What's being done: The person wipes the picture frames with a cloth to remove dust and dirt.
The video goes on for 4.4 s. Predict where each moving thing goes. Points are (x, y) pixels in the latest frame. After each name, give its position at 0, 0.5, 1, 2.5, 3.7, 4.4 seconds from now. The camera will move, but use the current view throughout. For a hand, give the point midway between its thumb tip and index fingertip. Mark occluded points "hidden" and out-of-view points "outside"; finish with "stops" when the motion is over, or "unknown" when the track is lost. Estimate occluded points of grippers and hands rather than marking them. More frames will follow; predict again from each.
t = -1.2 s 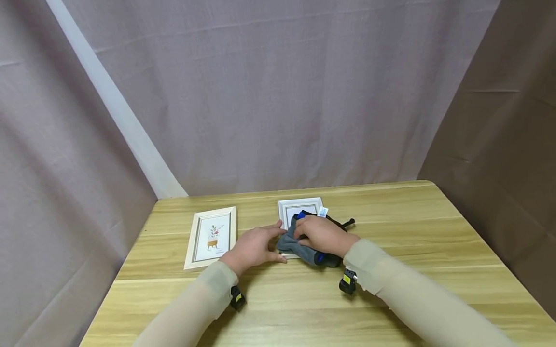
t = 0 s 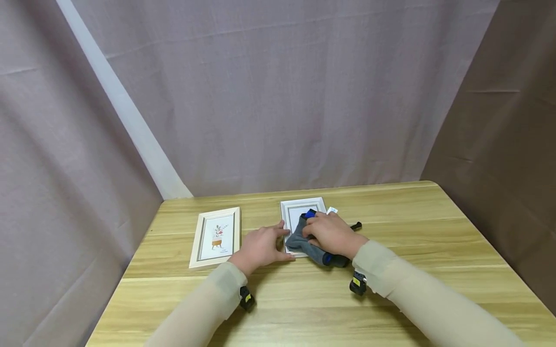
gray and blue cleaning cloth: (318, 243) (329, 241) (332, 241) (326, 270) (316, 301) (316, 301)
right hand: (315, 240) (328, 239) (331, 238) (326, 295) (337, 225) (334, 228)

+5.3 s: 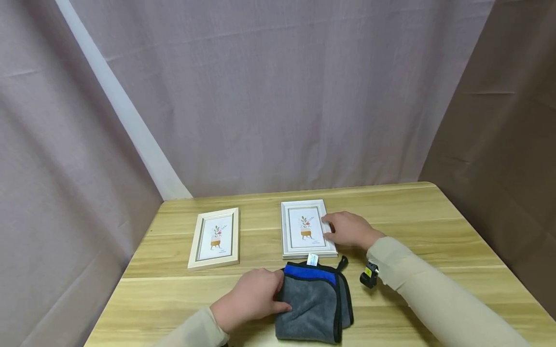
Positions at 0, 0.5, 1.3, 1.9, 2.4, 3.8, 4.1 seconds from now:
gray and blue cleaning cloth: (314, 301) (304, 304) (294, 300) (283, 284) (280, 268) (277, 258) (276, 251)
left hand: (293, 299) (284, 295) (290, 274) (282, 256) (290, 249) (304, 245) (303, 238)

